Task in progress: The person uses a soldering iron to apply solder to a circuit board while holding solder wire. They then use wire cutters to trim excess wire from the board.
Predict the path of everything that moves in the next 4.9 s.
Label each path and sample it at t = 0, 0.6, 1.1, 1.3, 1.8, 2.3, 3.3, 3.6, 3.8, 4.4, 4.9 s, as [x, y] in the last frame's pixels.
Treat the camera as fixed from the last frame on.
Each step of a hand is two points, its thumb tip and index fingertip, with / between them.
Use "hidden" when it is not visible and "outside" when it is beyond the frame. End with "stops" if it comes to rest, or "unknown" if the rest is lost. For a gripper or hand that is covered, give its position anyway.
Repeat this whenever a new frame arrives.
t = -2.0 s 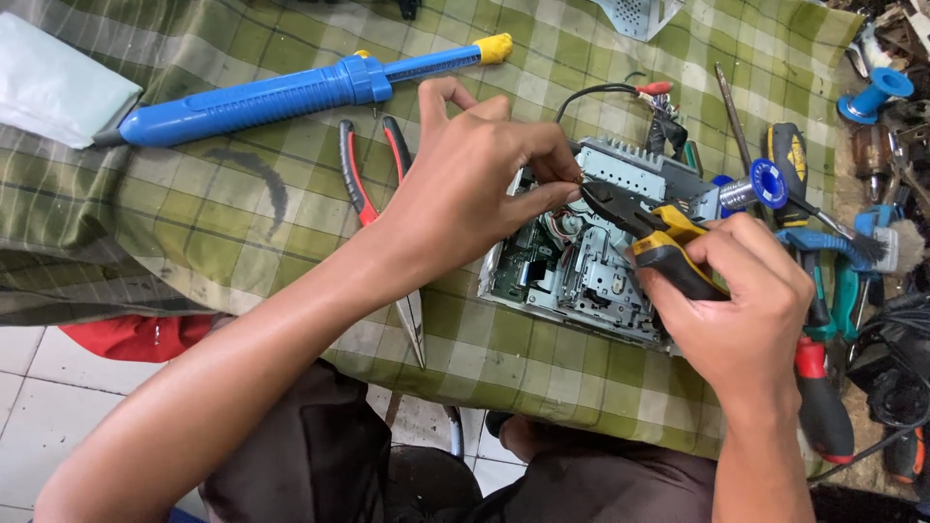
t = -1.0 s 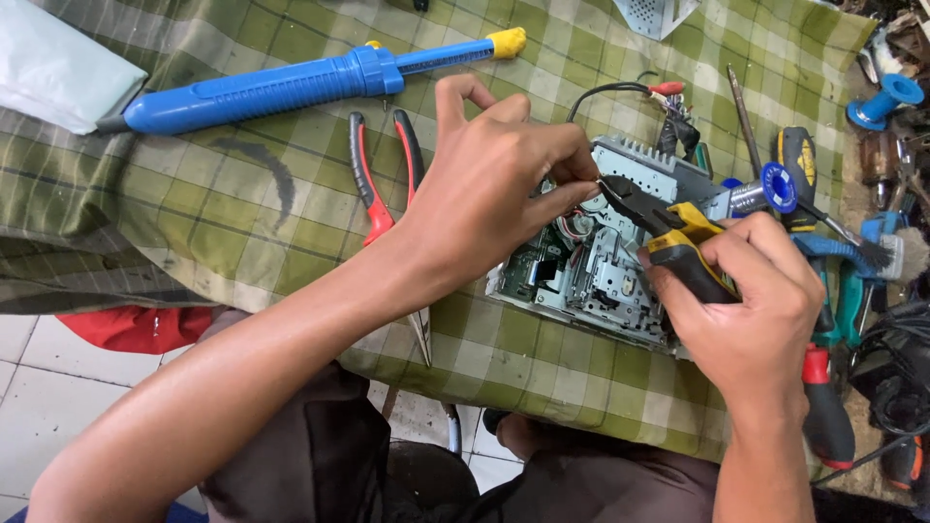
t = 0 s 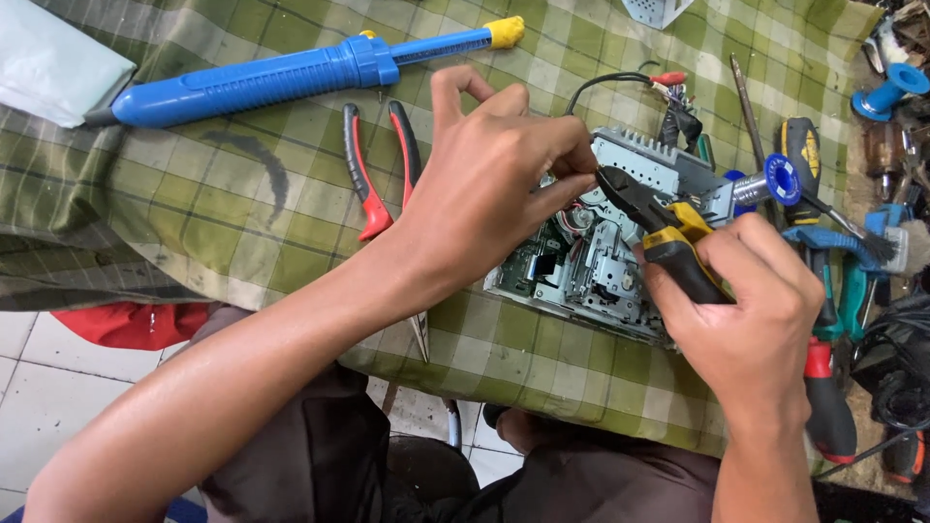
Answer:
yellow and black wire cutters: [670, 228] [683, 236] [724, 226] [783, 226] [675, 221] [667, 216] [670, 220] [669, 220] [667, 220] [670, 232] [679, 240]
left hand: [592, 185]/[575, 172] [596, 189]/[576, 184] [592, 173]/[572, 188] [598, 187]/[584, 187] [598, 166]/[593, 163] [593, 169]/[587, 169] [590, 172]/[585, 167] [591, 172]/[586, 167] [589, 171]/[584, 166] [592, 174]/[582, 172] [594, 177]/[580, 186]
right hand: [659, 249]/[695, 278] [678, 248]/[700, 227] [715, 215]/[753, 207] [767, 215]/[816, 221] [666, 226]/[695, 257] [643, 236]/[692, 273] [649, 241]/[706, 281] [646, 243]/[702, 276] [645, 242]/[700, 279] [663, 253]/[703, 215] [674, 254]/[700, 223]

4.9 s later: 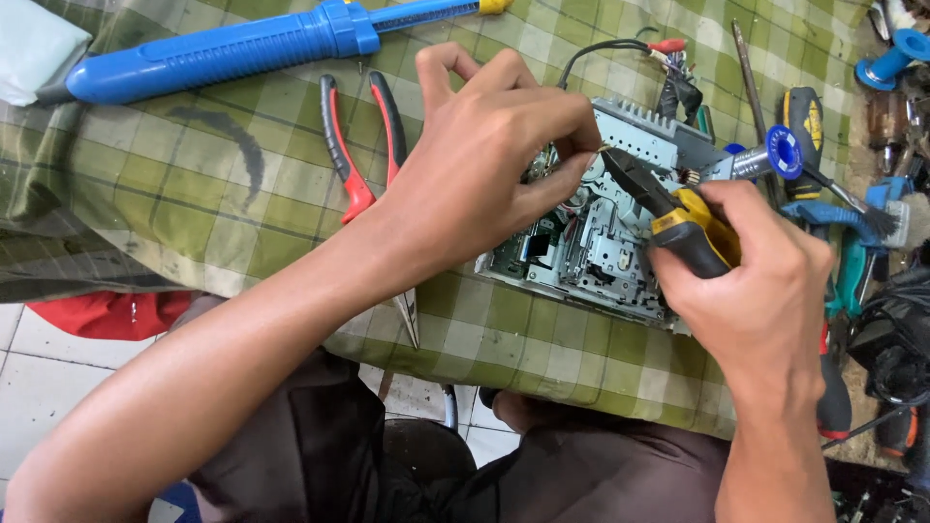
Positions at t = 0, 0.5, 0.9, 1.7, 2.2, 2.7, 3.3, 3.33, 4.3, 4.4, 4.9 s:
yellow and black wire cutters: [676, 216] [681, 209] [688, 211] [675, 217] [672, 219] [676, 225] [669, 249] [670, 249] [690, 206] [685, 203] [671, 203]
left hand: [587, 150]/[572, 160] [583, 150]/[575, 153] [585, 152]/[594, 153] [598, 169]/[583, 162] [595, 163]/[576, 161] [597, 161]/[577, 163] [579, 128]/[557, 169] [581, 128]/[557, 169] [601, 154]/[580, 142] [597, 156]/[577, 140] [593, 158]/[576, 148]
right hand: [671, 231]/[698, 199] [679, 224]/[709, 254] [670, 224]/[718, 257] [646, 242]/[705, 263] [641, 252]/[699, 266] [674, 253]/[719, 274] [660, 277]/[675, 258] [659, 279]/[672, 260] [660, 229]/[707, 252] [653, 235]/[706, 249] [642, 234]/[694, 257]

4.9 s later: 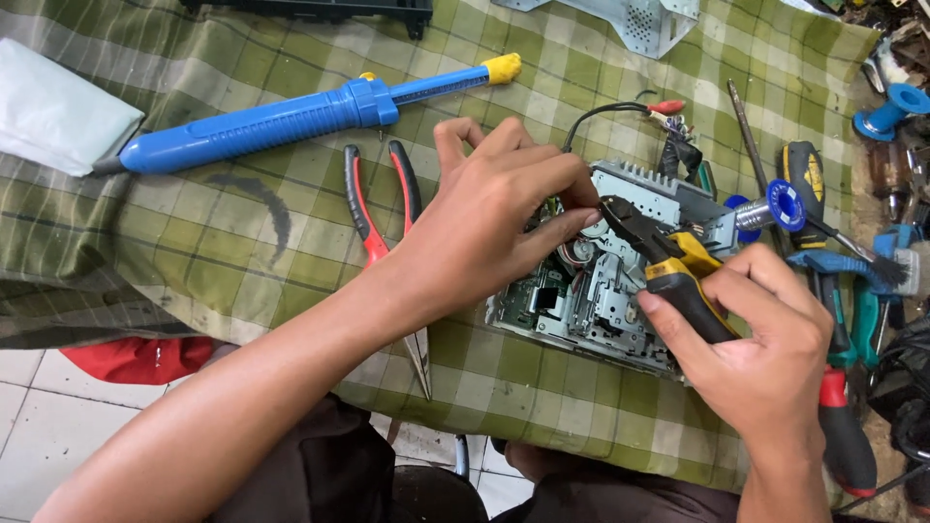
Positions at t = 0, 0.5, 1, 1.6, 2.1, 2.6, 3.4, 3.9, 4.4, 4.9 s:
yellow and black wire cutters: [673, 260] [675, 261] [680, 284] [673, 278] [687, 265] [686, 277] [688, 259] [682, 278] [684, 264] [674, 277]
left hand: [595, 223]/[578, 214] [600, 215]/[587, 212] [572, 214]/[583, 227] [598, 223]/[583, 223] [601, 213]/[587, 214] [612, 225]/[598, 218] [604, 205]/[587, 217] [605, 221]/[597, 229] [600, 220]/[598, 218] [600, 214]/[614, 192]
right hand: [646, 289]/[698, 312] [661, 283]/[706, 325] [657, 319]/[715, 355] [665, 312]/[716, 355] [667, 286]/[711, 308] [667, 305]/[713, 342] [664, 290]/[709, 307] [675, 319]/[698, 338] [677, 311]/[705, 312] [663, 315]/[700, 338]

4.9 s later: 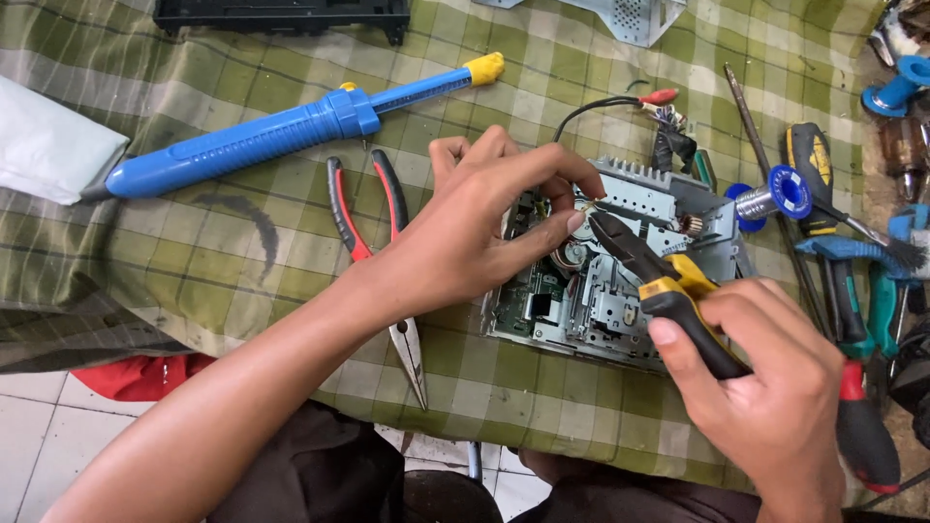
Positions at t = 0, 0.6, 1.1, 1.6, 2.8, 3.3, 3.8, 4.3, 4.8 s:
yellow and black wire cutters: [667, 282] [664, 282] [668, 289] [687, 285] [687, 269] [676, 272] [667, 276] [662, 257] [659, 253]
left hand: [583, 222]/[596, 199] [584, 223]/[592, 203] [582, 235]/[596, 213] [583, 238]/[568, 239] [577, 225]/[569, 220] [578, 237]/[562, 228] [569, 203]/[563, 191] [576, 211]/[568, 207] [575, 208]/[570, 205]
right hand: [657, 322]/[697, 344] [655, 322]/[689, 343] [641, 318]/[728, 258] [692, 303]/[721, 261] [669, 303]/[716, 316] [656, 307]/[701, 319] [646, 310]/[694, 324] [641, 290]/[684, 296] [639, 283]/[680, 293]

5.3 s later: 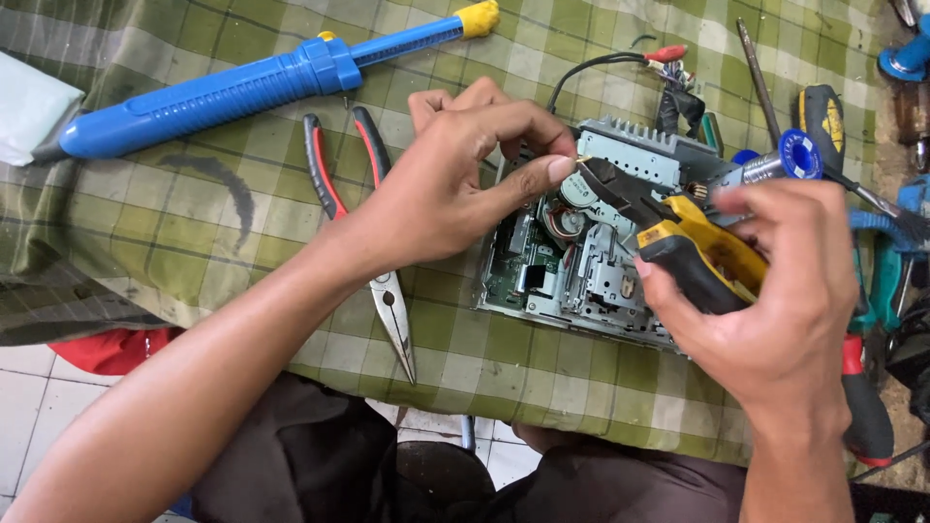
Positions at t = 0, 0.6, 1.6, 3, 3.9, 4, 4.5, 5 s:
yellow and black wire cutters: [668, 227] [670, 220] [665, 217] [659, 227] [676, 249] [667, 256] [667, 258] [690, 264]
left hand: [575, 172]/[570, 173] [574, 174]/[567, 172] [570, 167]/[567, 171] [568, 179]/[563, 175] [582, 194]/[568, 195] [580, 200]/[571, 201] [578, 196]/[560, 203] [586, 208]/[564, 219]
right hand: [646, 260]/[735, 199] [655, 248]/[698, 187] [648, 251]/[684, 182] [635, 260]/[702, 288] [652, 276]/[707, 313] [648, 299]/[696, 324] [647, 290]/[695, 319] [683, 280]/[708, 305]

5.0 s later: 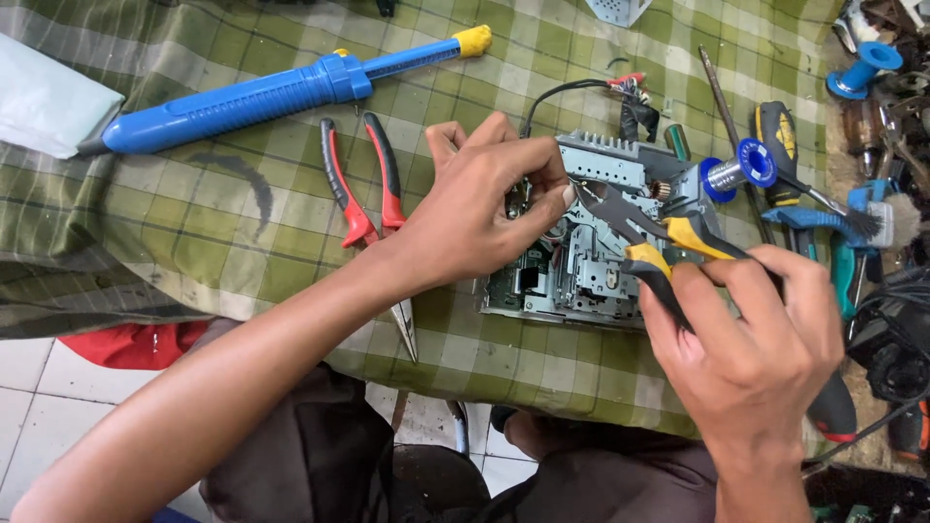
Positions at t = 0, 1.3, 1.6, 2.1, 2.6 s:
yellow and black wire cutters: [660, 243] [657, 253] [645, 251] [653, 252] [750, 221]
left hand: [569, 192]/[551, 203] [574, 202]/[558, 215] [561, 195]/[549, 214] [567, 200]/[550, 217] [573, 217]/[550, 230]
right hand: [655, 257]/[677, 277] [639, 287]/[680, 295] [636, 286]/[676, 307] [634, 283]/[674, 288] [729, 254]/[762, 276]

